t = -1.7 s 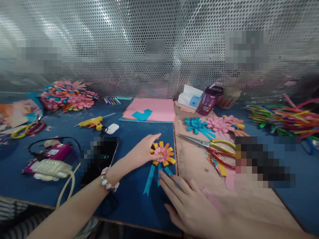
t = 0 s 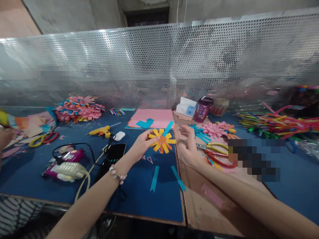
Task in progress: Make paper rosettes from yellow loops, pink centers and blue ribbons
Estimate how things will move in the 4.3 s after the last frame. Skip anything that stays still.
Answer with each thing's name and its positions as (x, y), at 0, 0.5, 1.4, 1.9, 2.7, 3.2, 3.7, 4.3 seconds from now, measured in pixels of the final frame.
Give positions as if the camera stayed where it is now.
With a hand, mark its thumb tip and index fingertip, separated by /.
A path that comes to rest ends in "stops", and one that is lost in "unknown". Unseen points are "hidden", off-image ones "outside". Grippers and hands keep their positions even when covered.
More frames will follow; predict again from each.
yellow and pink paper rosette with blue tail: (162, 141) (163, 145) (164, 146) (165, 147) (166, 146) (169, 137) (165, 146) (168, 143)
left hand: (159, 138)/(160, 134) (163, 142)/(162, 134) (163, 143)/(163, 134) (163, 144)/(163, 135) (163, 143)/(164, 135) (158, 138)/(161, 140) (152, 148)/(151, 148) (150, 158)/(154, 146)
right hand: (178, 141)/(178, 129) (170, 138)/(171, 141) (169, 141)/(166, 141) (168, 142)/(167, 141) (168, 142)/(168, 141) (176, 141)/(170, 141) (170, 149)/(166, 147) (171, 146)/(171, 143)

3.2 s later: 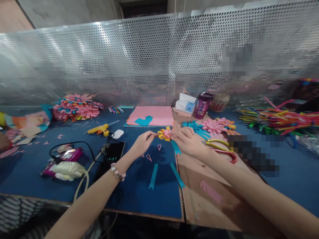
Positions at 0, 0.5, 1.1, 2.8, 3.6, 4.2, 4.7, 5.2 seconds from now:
yellow and pink paper rosette with blue tail: (167, 134) (163, 144) (167, 140) (165, 148) stops
blue paper ribbon strip: (154, 176) (154, 176) (154, 176) (154, 176) (154, 176) (155, 165) (156, 161) (141, 143)
yellow hot glue gun: (101, 129) (101, 129) (101, 129) (99, 123) (159, 109) (161, 108) stops
left hand: (156, 136)/(159, 137) (151, 146)/(150, 146) (148, 156)/(153, 143) (104, 125)/(104, 124) (157, 156)/(154, 143) (156, 180)/(158, 162) (157, 171)/(164, 157) (157, 162)/(162, 152)
right hand: (175, 138)/(168, 139) (169, 146)/(164, 145) (170, 143)/(169, 141) (172, 140)/(167, 140) (152, 115)/(152, 117) (154, 113)/(153, 118) (154, 113)/(154, 118) (157, 115)/(157, 116)

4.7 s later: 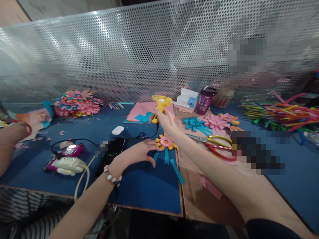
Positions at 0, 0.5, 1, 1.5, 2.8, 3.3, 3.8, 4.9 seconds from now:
blue paper ribbon strip: (156, 157) (141, 139) (128, 122) (122, 121) (125, 120) (126, 119) (126, 119) (128, 120)
yellow hot glue gun: (161, 102) (162, 103) (155, 107) (152, 108) (144, 113) (139, 118) (138, 120) (139, 120)
left hand: (156, 167)/(164, 153) (157, 158)/(162, 148) (132, 125)/(120, 110) (130, 124)/(128, 122) (131, 122)/(129, 116) (129, 120)/(132, 125) (130, 121)/(132, 127) (130, 121)/(132, 128)
right hand: (154, 108)/(154, 113) (157, 110)/(157, 111) (152, 113)/(151, 114) (151, 114)/(149, 114) (147, 119)/(143, 121) (140, 123)/(140, 126) (138, 124)/(142, 130) (138, 125)/(143, 131)

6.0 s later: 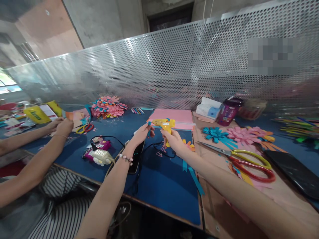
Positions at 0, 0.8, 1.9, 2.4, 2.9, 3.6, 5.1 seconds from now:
yellow and pink paper rosette with blue tail: (185, 147) (185, 147) (185, 147) (185, 147) (185, 147) (183, 150) (177, 132)
blue paper ribbon strip: (150, 124) (149, 124) (127, 115) (118, 113) (123, 112) (156, 124) hidden
yellow hot glue gun: (165, 125) (165, 125) (156, 99) hidden hidden (126, 127) (126, 127)
left hand: (152, 125)/(153, 130) (151, 125)/(153, 129) (132, 116)/(136, 115) (123, 115)/(121, 115) (127, 116)/(126, 117) (159, 129)/(158, 129) (170, 138)/(172, 137)
right hand: (161, 130)/(164, 136) (161, 131)/(164, 136) (147, 105)/(148, 109) unknown

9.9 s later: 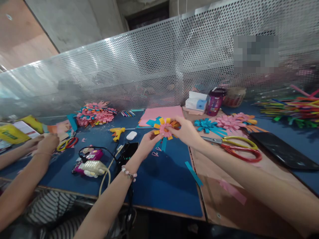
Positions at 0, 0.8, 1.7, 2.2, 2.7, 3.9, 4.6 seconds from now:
yellow and pink paper rosette with blue tail: (165, 128) (165, 128) (164, 127) (167, 134) (167, 139) stops
left hand: (164, 134)/(164, 132) (163, 135)/(164, 131) (162, 134)/(163, 131) (157, 139)/(158, 133) (155, 139)/(158, 136) (157, 141)/(158, 134) (157, 141)/(157, 133)
right hand: (168, 127)/(168, 124) (167, 127)/(167, 124) (165, 127)/(167, 119) (168, 135)/(164, 121) (172, 138)/(160, 134) (171, 141)/(161, 135) (171, 141)/(163, 136)

